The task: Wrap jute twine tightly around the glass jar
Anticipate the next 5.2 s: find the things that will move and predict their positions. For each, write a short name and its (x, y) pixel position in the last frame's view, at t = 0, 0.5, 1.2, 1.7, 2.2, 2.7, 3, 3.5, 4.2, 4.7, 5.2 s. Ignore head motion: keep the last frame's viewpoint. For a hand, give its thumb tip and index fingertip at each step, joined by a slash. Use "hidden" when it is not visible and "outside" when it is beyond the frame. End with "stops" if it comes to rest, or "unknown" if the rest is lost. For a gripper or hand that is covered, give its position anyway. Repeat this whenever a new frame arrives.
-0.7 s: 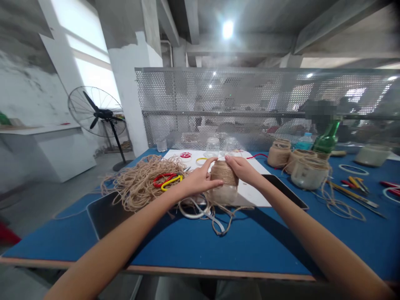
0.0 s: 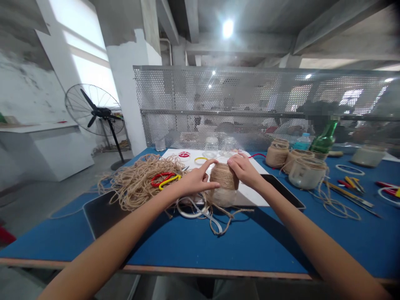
left hand: (219, 186)/(218, 164) (220, 186)/(219, 162) (218, 184)/(219, 160) (225, 191)/(221, 165) (230, 192)/(223, 163) (223, 187)/(220, 161) (219, 181)/(218, 159) (218, 183)/(218, 161) (218, 185)/(218, 160) (216, 184)/(216, 161) (220, 186)/(219, 163)
right hand: (229, 161)/(232, 171) (223, 162)/(225, 171) (226, 162)/(231, 171) (228, 165)/(233, 174) (223, 165)/(227, 174) (228, 163)/(233, 172) (228, 161)/(232, 170) (228, 162)/(227, 171) (227, 165)/(222, 168) (229, 166)/(225, 168) (225, 163)/(226, 170)

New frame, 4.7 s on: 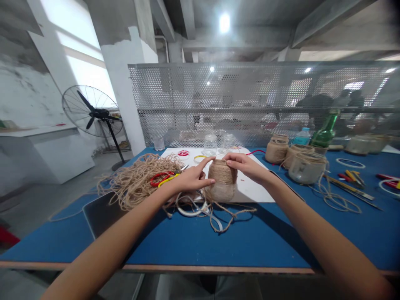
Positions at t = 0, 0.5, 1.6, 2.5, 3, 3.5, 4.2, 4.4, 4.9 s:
left hand: (214, 182)/(214, 159) (218, 184)/(217, 160) (217, 185)/(217, 161) (222, 187)/(219, 161) (218, 185)/(216, 160) (217, 185)/(216, 163) (218, 183)/(214, 159) (220, 183)/(214, 161) (216, 184)/(213, 158)

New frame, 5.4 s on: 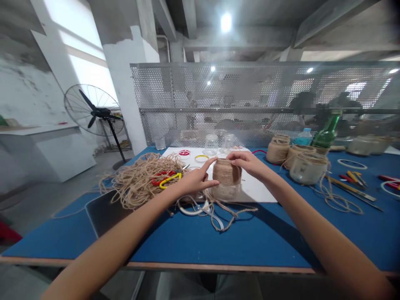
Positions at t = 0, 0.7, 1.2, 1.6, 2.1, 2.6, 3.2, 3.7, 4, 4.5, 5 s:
left hand: (217, 184)/(216, 159) (221, 187)/(219, 159) (217, 182)/(217, 159) (218, 182)/(217, 157) (216, 179)/(218, 157) (217, 180)/(219, 161) (221, 184)/(224, 164) (221, 183)/(224, 162) (223, 187)/(219, 158) (221, 187)/(218, 160) (227, 190)/(220, 163)
right hand: (233, 163)/(227, 165) (227, 161)/(227, 167) (231, 160)/(231, 167) (230, 160)/(230, 166) (232, 160)/(231, 167) (233, 161)/(232, 167) (233, 155)/(238, 169) (227, 159)/(230, 169) (229, 163)/(237, 172) (233, 165)/(240, 172) (233, 161)/(230, 168)

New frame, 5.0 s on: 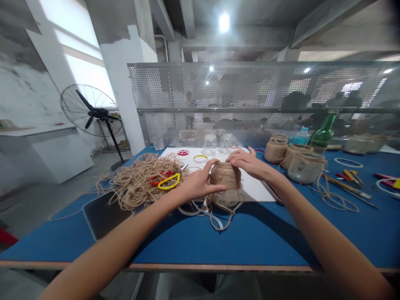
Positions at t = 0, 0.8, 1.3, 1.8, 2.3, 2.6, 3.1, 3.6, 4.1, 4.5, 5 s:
left hand: (225, 189)/(219, 162) (219, 181)/(217, 157) (220, 184)/(212, 156) (220, 185)/(216, 160) (220, 185)/(217, 160) (218, 183)/(215, 158) (217, 185)/(215, 160) (217, 182)/(214, 158) (220, 185)/(216, 159) (215, 182)/(218, 158) (215, 180)/(220, 167)
right hand: (231, 160)/(228, 167) (228, 163)/(225, 166) (229, 164)/(225, 167) (227, 164)/(223, 167) (230, 165)/(222, 166) (230, 164)/(222, 165) (233, 164)/(226, 166) (232, 162)/(227, 166) (221, 163)/(227, 170) (225, 160)/(224, 167) (226, 160)/(226, 168)

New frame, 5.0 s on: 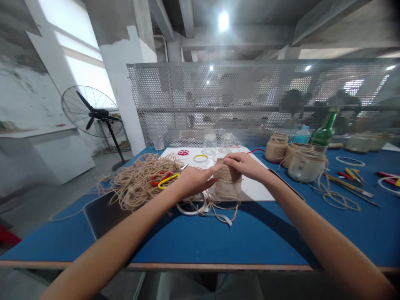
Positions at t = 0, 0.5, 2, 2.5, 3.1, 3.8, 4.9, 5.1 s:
left hand: (215, 180)/(219, 167) (216, 182)/(211, 179) (221, 186)/(216, 163) (222, 187)/(217, 161) (219, 183)/(216, 158) (217, 183)/(214, 156) (214, 182)/(213, 157) (216, 184)/(215, 159)

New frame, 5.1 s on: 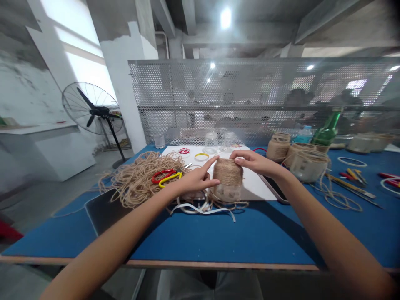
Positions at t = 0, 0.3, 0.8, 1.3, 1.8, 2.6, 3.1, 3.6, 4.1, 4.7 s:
left hand: (218, 183)/(217, 157) (221, 184)/(219, 159) (227, 186)/(222, 160) (222, 176)/(220, 157) (218, 180)/(217, 156) (218, 181)/(214, 154) (221, 184)/(220, 157) (220, 185)/(220, 156) (213, 176)/(218, 155) (216, 177)/(215, 156)
right hand: (235, 161)/(231, 165) (234, 158)/(233, 166) (228, 157)/(225, 165) (230, 161)/(228, 167) (233, 158)/(230, 163) (232, 160)/(227, 163) (226, 161)/(232, 170) (229, 161)/(234, 169) (231, 159)/(239, 167) (234, 159)/(235, 167)

